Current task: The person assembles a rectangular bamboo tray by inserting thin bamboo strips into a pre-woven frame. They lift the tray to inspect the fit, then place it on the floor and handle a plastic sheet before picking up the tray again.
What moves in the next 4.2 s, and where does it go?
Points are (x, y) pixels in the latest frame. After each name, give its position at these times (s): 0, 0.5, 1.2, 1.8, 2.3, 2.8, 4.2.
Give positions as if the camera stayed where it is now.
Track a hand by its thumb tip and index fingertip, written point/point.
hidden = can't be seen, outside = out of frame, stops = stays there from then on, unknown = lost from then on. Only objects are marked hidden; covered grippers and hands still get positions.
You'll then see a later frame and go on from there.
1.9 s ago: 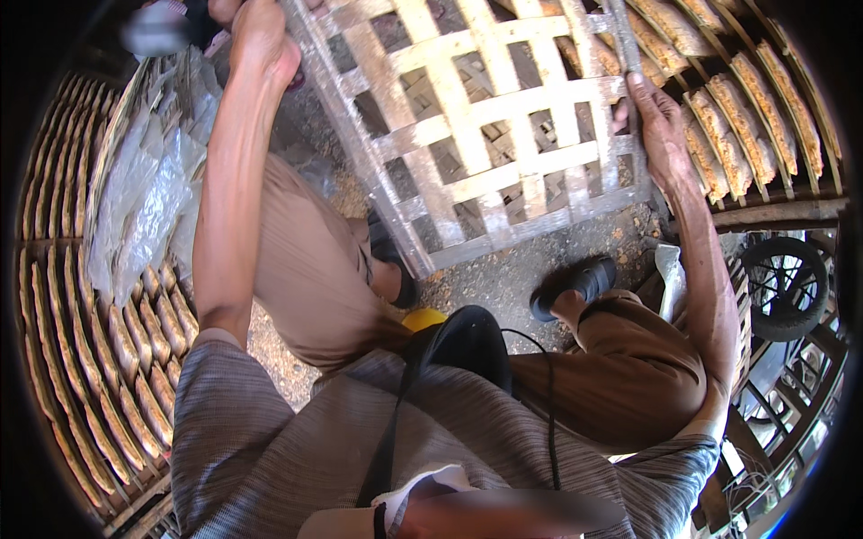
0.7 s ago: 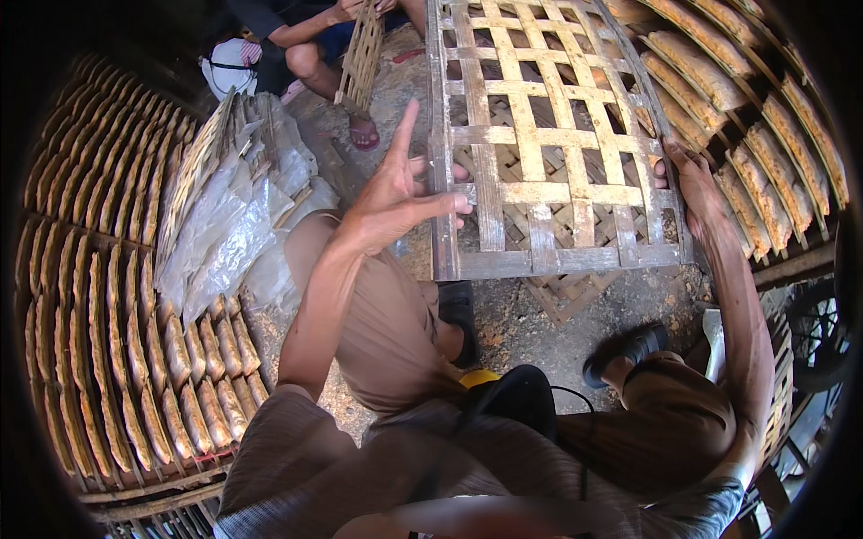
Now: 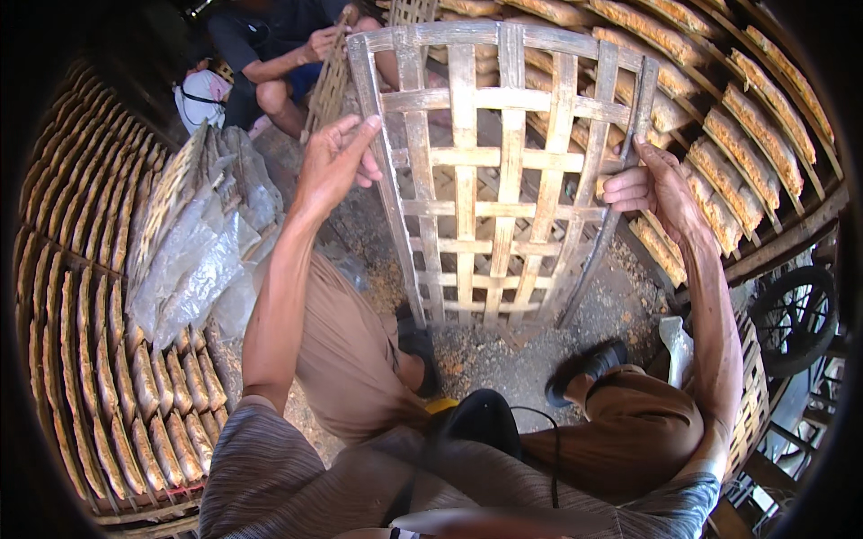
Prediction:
woven bamboo tray: (496, 182) (510, 141) (512, 168) (588, 201) (531, 220) (526, 247) (526, 247)
translucent plastic sheet: (677, 348) (677, 348) (677, 348) (677, 348) (677, 348) (677, 348) (727, 326)
left hand: (377, 121)/(377, 129) (385, 117)/(382, 124) (387, 143)/(384, 137) (375, 134)/(356, 106) (360, 157)/(363, 139) (361, 180)/(369, 159) (436, 197)/(446, 175)
right hand: (642, 135)/(622, 151) (657, 127)/(645, 160) (627, 162)/(618, 177) (663, 111)/(662, 124) (491, 207)/(492, 190) (613, 313)/(640, 315) (741, 332)/(743, 330)

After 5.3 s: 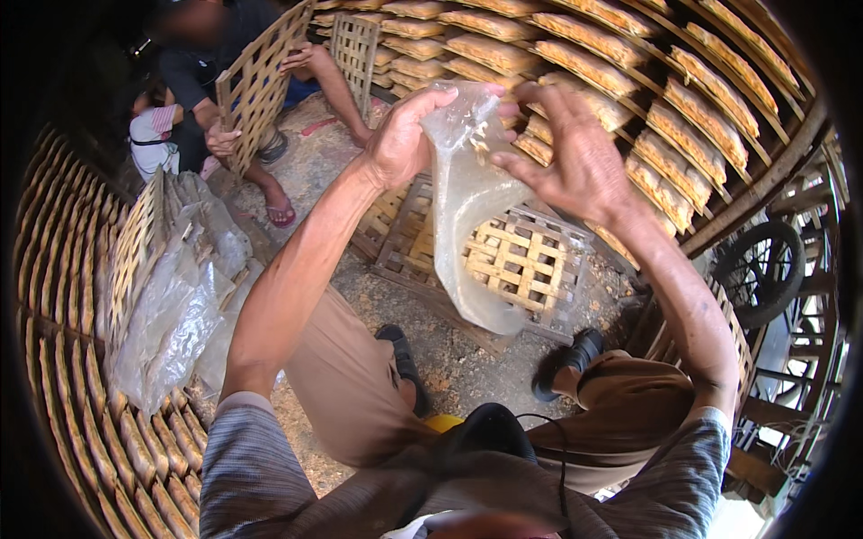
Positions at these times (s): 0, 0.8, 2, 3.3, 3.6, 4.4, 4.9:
translucent plastic sheet: (469, 195) (414, 157) (539, 173) (524, 169) (514, 163) (556, 208) (525, 176)
left hand: (452, 87)/(501, 95) (408, 36)/(421, 54) (460, 91)/(455, 80) (444, 94)/(433, 87) (394, 60)/(388, 62) (501, 143)/(517, 107) (488, 138)/(471, 123)
right hand: (501, 154)/(524, 89) (557, 150)/(547, 153) (516, 171)/(531, 178) (529, 170)/(545, 174) (560, 179)/(586, 185) (531, 169)/(524, 151) (554, 121)/(559, 110)

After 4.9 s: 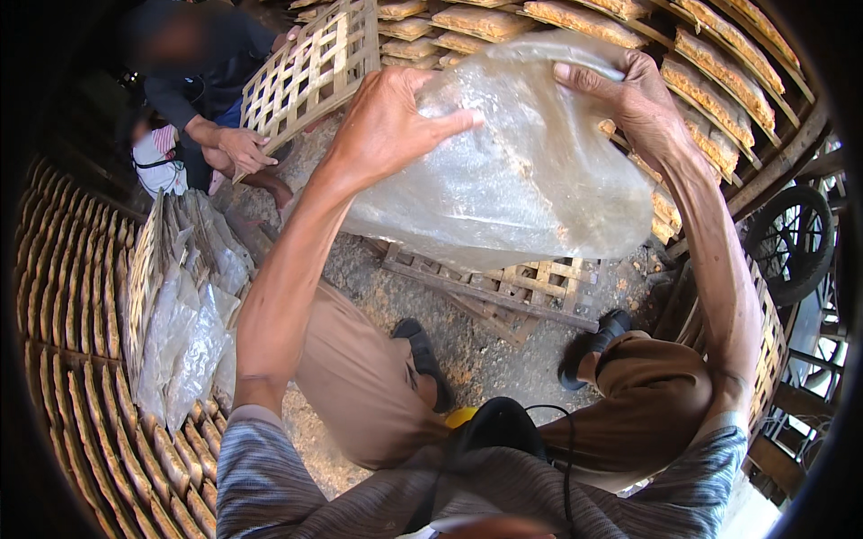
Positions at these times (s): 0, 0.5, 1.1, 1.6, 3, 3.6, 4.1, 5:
translucent plastic sheet: (499, 168) (498, 169) (443, 180) (480, 159) (479, 167) (462, 172) (495, 178) (489, 169)
left hand: (475, 118)/(457, 102) (474, 111)/(470, 118) (422, 93)/(413, 91) (350, 41)/(358, 57) (381, 50)/(374, 52) (336, 65)/(307, 45) (467, 95)/(466, 85) (476, 66)/(472, 72)
right hand: (553, 88)/(560, 75) (525, 112)/(541, 94) (540, 137)/(554, 129) (577, 173)/(587, 142) (572, 164)/(573, 159) (602, 127)/(593, 124) (598, 99)/(582, 101) (549, 160)/(550, 143)

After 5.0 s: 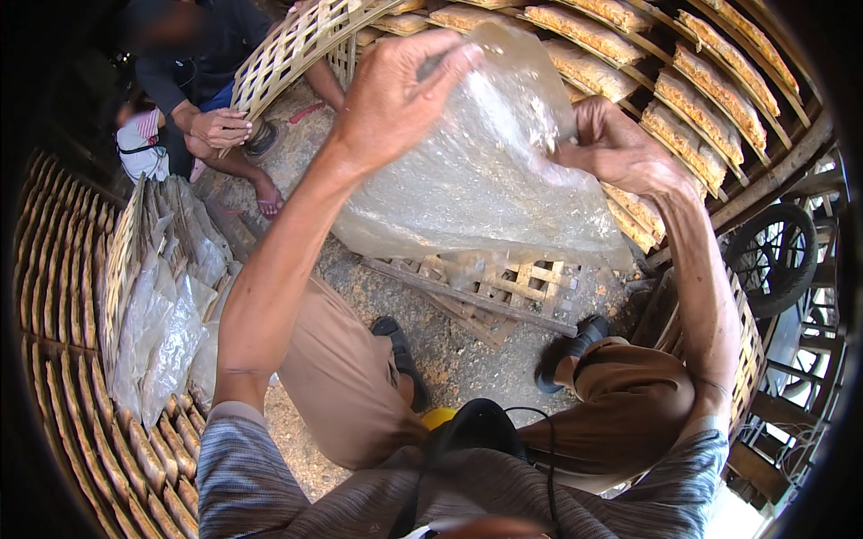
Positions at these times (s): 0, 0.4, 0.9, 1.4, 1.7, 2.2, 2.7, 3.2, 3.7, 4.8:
translucent plastic sheet: (479, 168) (469, 163) (472, 152) (452, 157) (438, 155) (425, 157) (481, 161) (506, 165) (477, 193) (465, 169)
left hand: (475, 63)/(470, 69) (472, 50)/(469, 56) (363, 2)/(370, 19) (305, 7)/(318, 21) (261, 6)/(282, 17) (299, 11)/(310, 25) (395, 137)/(385, 109) (420, 105)/(436, 103) (458, 165)/(468, 115) (419, 105)/(470, 111)
right hand: (539, 163)/(540, 146) (523, 137)/(526, 142) (555, 160)/(549, 148) (567, 170)/(565, 173) (585, 184)/(573, 173) (565, 168)/(564, 142) (623, 82)/(608, 85) (594, 92)/(633, 71) (533, 105)/(536, 123) (549, 122)/(542, 98)

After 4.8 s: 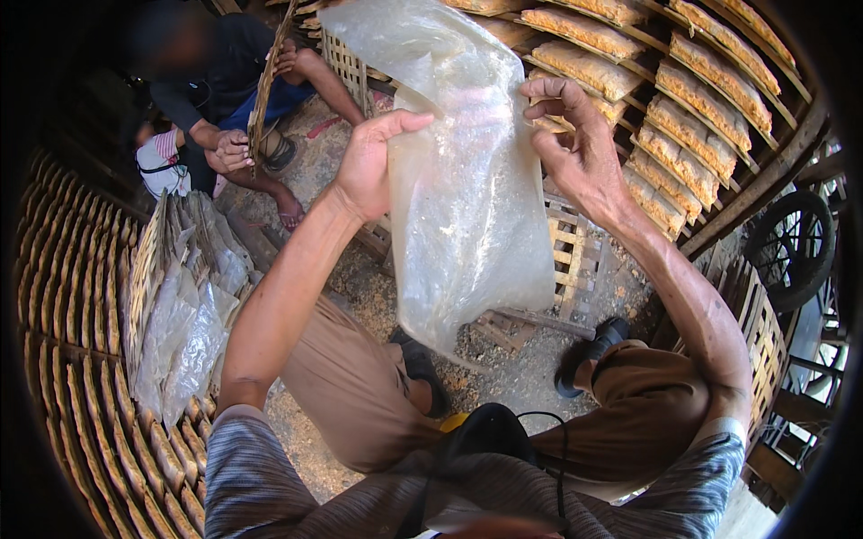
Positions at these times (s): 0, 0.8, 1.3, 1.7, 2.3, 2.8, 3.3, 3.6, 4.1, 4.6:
woven bamboo tray: (564, 256) (564, 256) (564, 256) (564, 256) (564, 256) (564, 256) (564, 256) (564, 256) (564, 256) (472, 248)
translucent plastic sheet: (465, 175) (474, 210) (488, 193) (500, 203) (454, 247) (450, 140) (469, 89) (230, 155) (109, 273) (181, 308)
left hand: (416, 117)/(466, 118) (430, 99)/(441, 90) (451, 156)/(452, 145) (436, 131)/(457, 129) (451, 174)/(466, 138) (299, 61)/(254, 59) (390, 173)/(433, 165) (128, 202)/(105, 178) (90, 325)/(83, 306) (107, 328)/(108, 323)
right hand: (543, 123)/(534, 99) (516, 109)/(540, 91) (560, 100)/(576, 100) (498, 159)/(512, 137) (555, 149)/(533, 128) (647, 78)/(640, 63) outside outside (142, 205)/(140, 208) (450, 265)/(455, 252)

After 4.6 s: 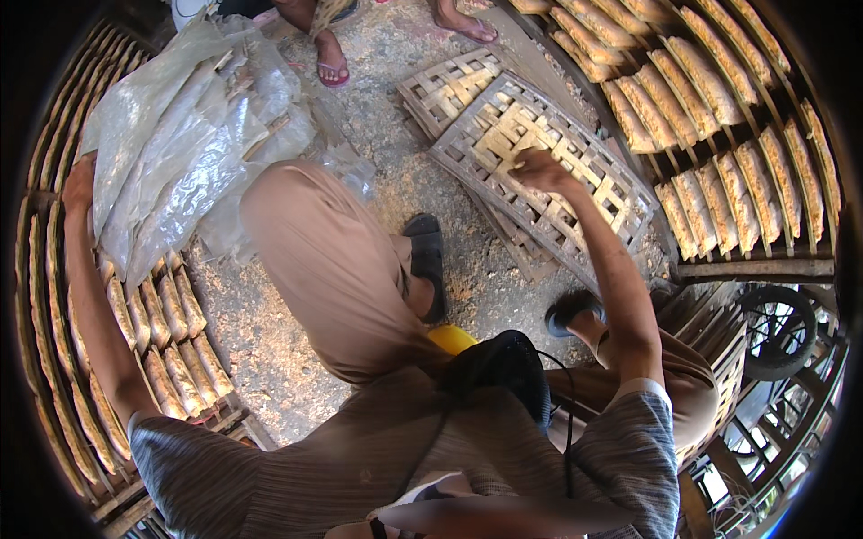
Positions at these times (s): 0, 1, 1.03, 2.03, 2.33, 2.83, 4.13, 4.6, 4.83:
woven bamboo tray: (542, 168) (564, 180) (572, 174) (639, 151) (639, 118) (590, 109) (614, 78) (635, 52) (643, 59)
translucent plastic sheet: (182, 135) (207, 59) (208, 60) (179, 83) stops
left hand: (89, 155)/(91, 150) (143, 106)/(147, 87) (146, 107)/(146, 85) (593, 26)/(581, 4) (559, 9)/outside (604, 92)/(597, 60) outside outside outside
right hand: (510, 174)/(515, 163) (658, 164)/(658, 167) (664, 163)/(663, 159) (700, 167)/(702, 171) (717, 179)/(700, 182) (675, 146)/(697, 121) (701, 157)/(694, 158) (742, 162)/(708, 167) (748, 163)/(722, 164)

